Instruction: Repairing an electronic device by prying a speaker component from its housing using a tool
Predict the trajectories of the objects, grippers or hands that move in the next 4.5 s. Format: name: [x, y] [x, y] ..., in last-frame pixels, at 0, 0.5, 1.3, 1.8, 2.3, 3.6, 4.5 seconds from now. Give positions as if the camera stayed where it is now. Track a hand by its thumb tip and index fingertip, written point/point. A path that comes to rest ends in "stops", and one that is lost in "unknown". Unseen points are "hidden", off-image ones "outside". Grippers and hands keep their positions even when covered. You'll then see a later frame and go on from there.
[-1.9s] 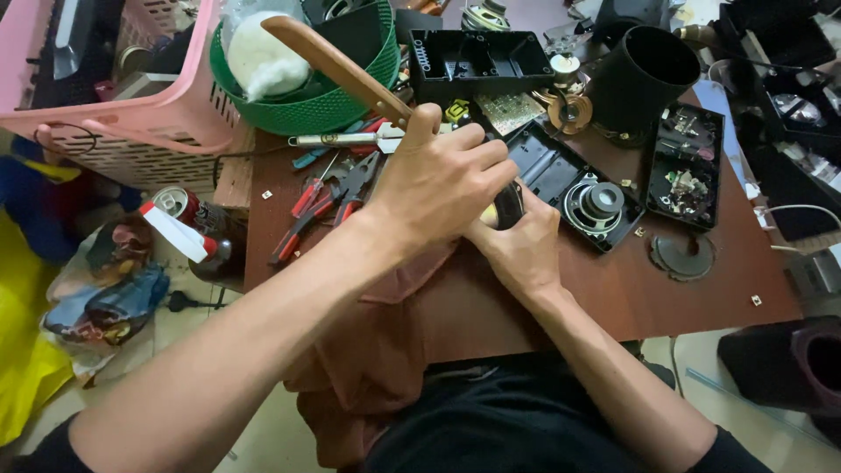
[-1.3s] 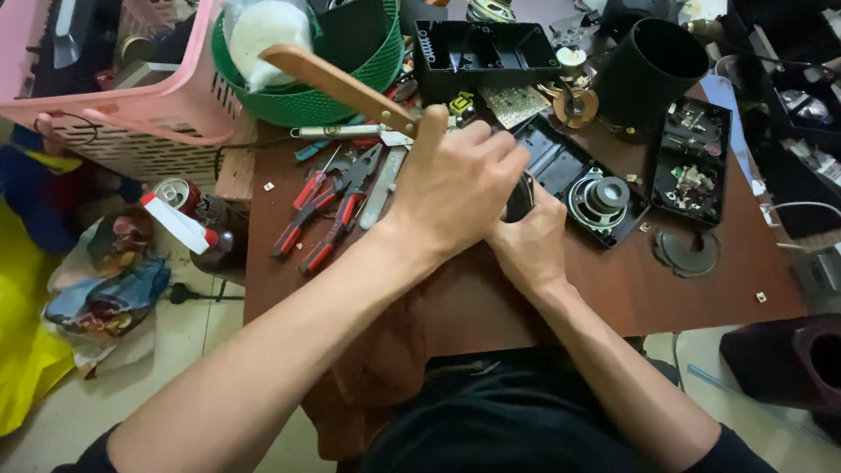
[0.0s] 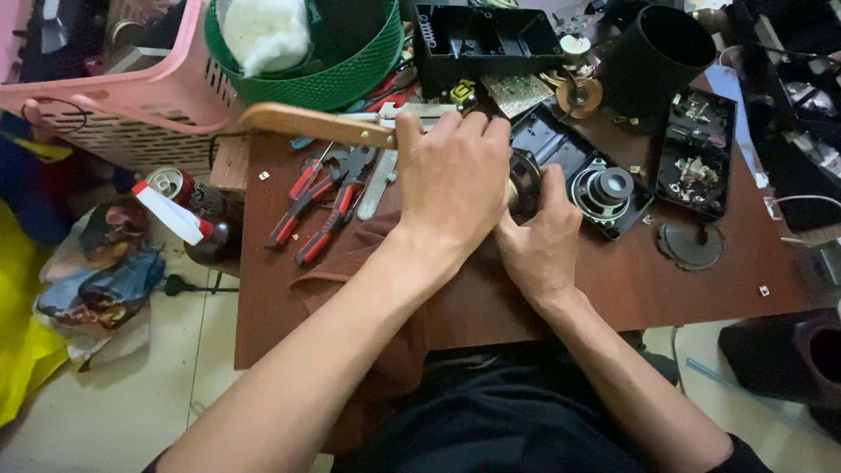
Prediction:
wooden-handled knife: [368, 134] [385, 109] [381, 112] [391, 86] [388, 90] [355, 158] [365, 131]
small round speaker driver with metal magnet: [520, 185] [523, 186] [520, 178] [518, 186] [517, 187] [499, 186] [515, 182]
left hand: [504, 150]/[498, 142] [500, 148]/[507, 150] [495, 140]/[505, 135] [509, 138]/[510, 149] [508, 149]/[510, 151] [487, 149]/[478, 157] [496, 150]/[501, 147]
right hand: [502, 189]/[524, 181] [493, 191]/[523, 187] [494, 183]/[526, 182] [485, 190]/[523, 186] [492, 190]/[520, 185] [468, 191]/[512, 189] [489, 186]/[519, 178]

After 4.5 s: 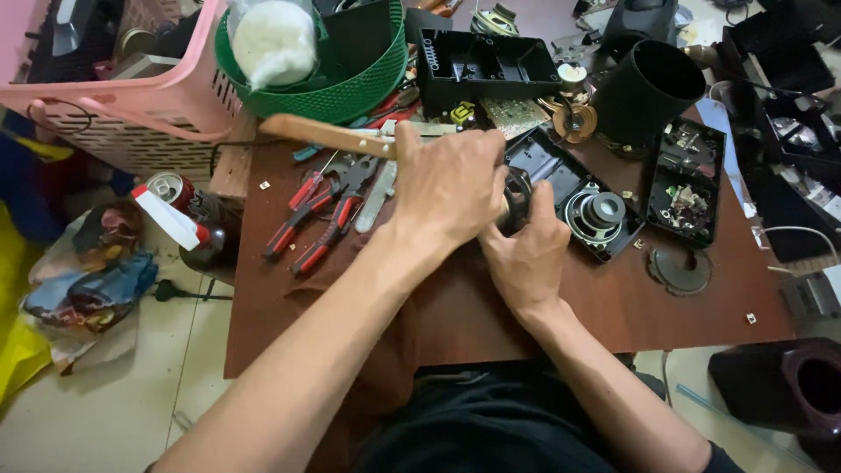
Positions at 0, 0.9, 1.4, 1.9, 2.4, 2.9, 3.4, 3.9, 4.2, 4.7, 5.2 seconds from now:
wooden-handled knife: [368, 145] [379, 140] [382, 126] [378, 133] [388, 117] [384, 145] [408, 101] [370, 160] [371, 151] [409, 113] [359, 193]
left hand: [495, 169]/[500, 166] [509, 169]/[506, 163] [496, 166]/[508, 163] [491, 168]/[506, 162] [498, 163]/[510, 168] [496, 166]/[505, 156] [520, 172]/[526, 166] [497, 167]/[491, 158] [500, 170]/[497, 157] [537, 172]/[530, 181] [487, 164]/[475, 162]
right hand: [487, 204]/[517, 198] [484, 202]/[522, 203] [493, 205]/[520, 206] [491, 206]/[521, 204] [493, 207]/[524, 207] [504, 205]/[526, 206] [498, 205]/[526, 204] [493, 207]/[526, 203] [492, 205]/[523, 201] [493, 206]/[524, 210] [486, 201]/[523, 199]

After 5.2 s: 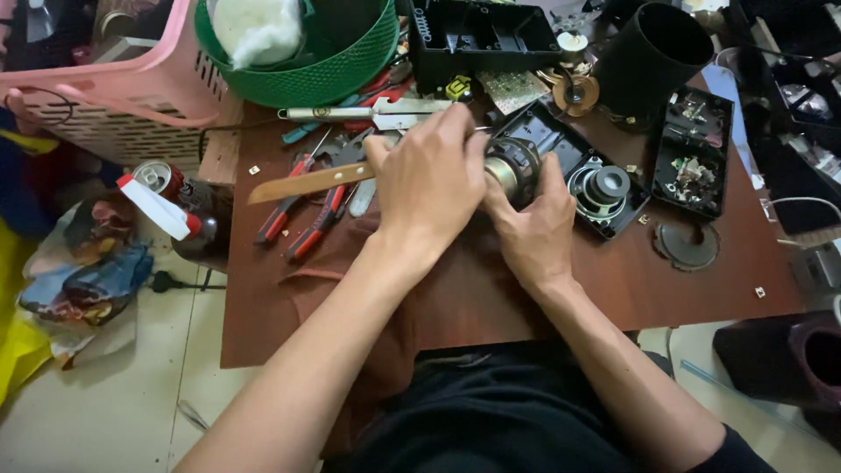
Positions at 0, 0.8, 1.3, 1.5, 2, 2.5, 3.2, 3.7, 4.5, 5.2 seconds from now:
wooden-handled knife: [348, 173] [343, 242] [338, 249] [329, 249] [318, 254] [346, 233] stops
small round speaker driver with metal magnet: [509, 171] [508, 192] [481, 193] [476, 191] [454, 216] [442, 201] [455, 203] [466, 220] [460, 206] [485, 180]
left hand: [483, 139]/[471, 138] [453, 207]/[437, 206] [438, 207]/[430, 203] [423, 200]/[421, 200] [411, 203]/[409, 203] [409, 138]/[403, 135] [413, 136]/[413, 133] [466, 173]/[463, 148] [416, 159]/[419, 148] [428, 174]/[437, 156]
right hand: [483, 179]/[522, 176] [469, 199]/[520, 190] [445, 203]/[485, 172] [440, 191]/[480, 162] [414, 204]/[437, 189] [435, 186]/[448, 178] [450, 156]/[455, 142] [461, 152]/[458, 144] [445, 250]/[443, 185] [492, 178]/[508, 180]

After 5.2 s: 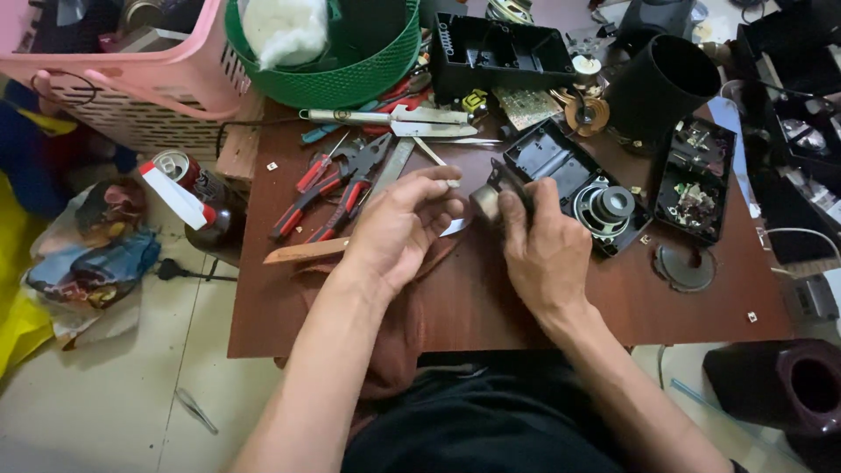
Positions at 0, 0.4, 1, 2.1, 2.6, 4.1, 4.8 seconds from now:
small round speaker driver with metal magnet: [499, 198] [513, 196] [521, 196] [510, 194] [514, 194] [513, 198] [493, 181]
left hand: [446, 189]/[454, 172] [491, 167]/[491, 155] [504, 162]/[512, 152] [481, 171]/[481, 166] [480, 179]/[481, 177] [478, 186]/[481, 184] [462, 173]/[467, 171]
right hand: [507, 197]/[522, 199] [534, 195]/[540, 202] [547, 193]/[543, 205] [516, 208]/[536, 192] [545, 196]/[539, 200] [530, 176]/[534, 189] [498, 172]/[513, 170]

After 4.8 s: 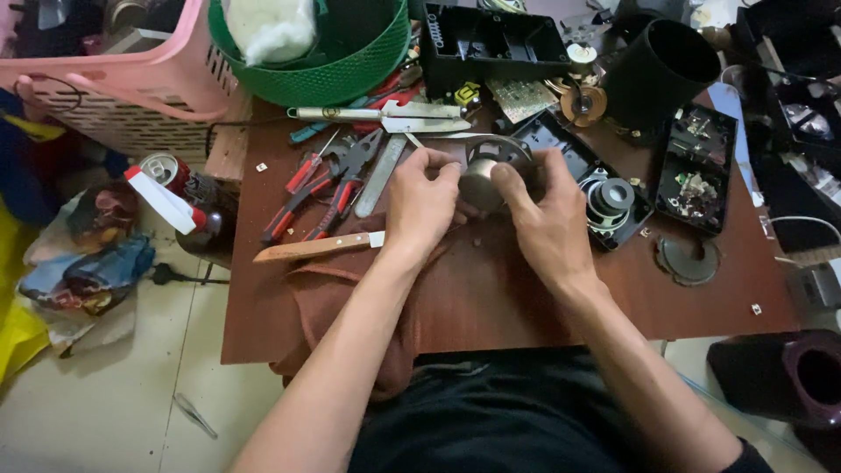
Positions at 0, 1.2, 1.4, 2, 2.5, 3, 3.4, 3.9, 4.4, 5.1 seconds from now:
small round speaker driver with metal magnet: [491, 176] [488, 166] [489, 161] [497, 162] [488, 182] [518, 175] [532, 170] [525, 162] [523, 172] [523, 169]
left hand: [460, 169]/[464, 167] [448, 172]/[455, 169] [456, 172]/[461, 167] [457, 174]/[464, 177] [470, 144]/[472, 135] [504, 137]/[509, 125] [520, 127]/[533, 128] [507, 124]/[509, 120] [514, 152]/[507, 148] [512, 152]/[504, 149]
right hand: [496, 167]/[512, 164] [484, 191]/[492, 167] [488, 184]/[489, 164] [503, 177]/[503, 170] [497, 184]/[497, 191] [517, 177]/[513, 200] [527, 171]/[539, 205] [520, 167]/[513, 196] [509, 183]/[509, 195] [511, 179]/[513, 196]

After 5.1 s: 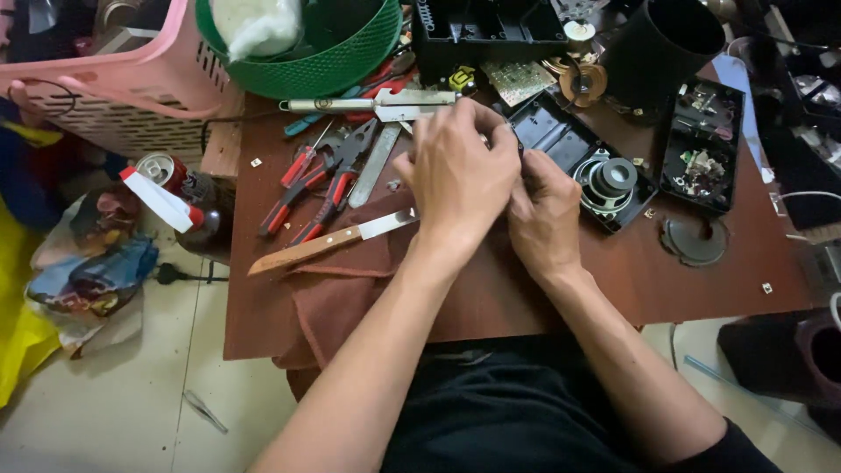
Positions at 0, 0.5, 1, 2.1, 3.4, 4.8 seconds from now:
small round speaker driver with metal magnet: [518, 155] [517, 173] [503, 107] [509, 124] stops
left hand: [504, 137]/[497, 134] [500, 129]/[497, 120] [505, 120]/[498, 118] [516, 139]/[510, 138] [509, 152]/[503, 152] [513, 156]/[505, 154]
right hand: [506, 166]/[508, 183] [487, 168]/[504, 155] [468, 158]/[511, 81] [469, 168]/[513, 100] [471, 167]/[511, 109] [471, 161]/[508, 108]

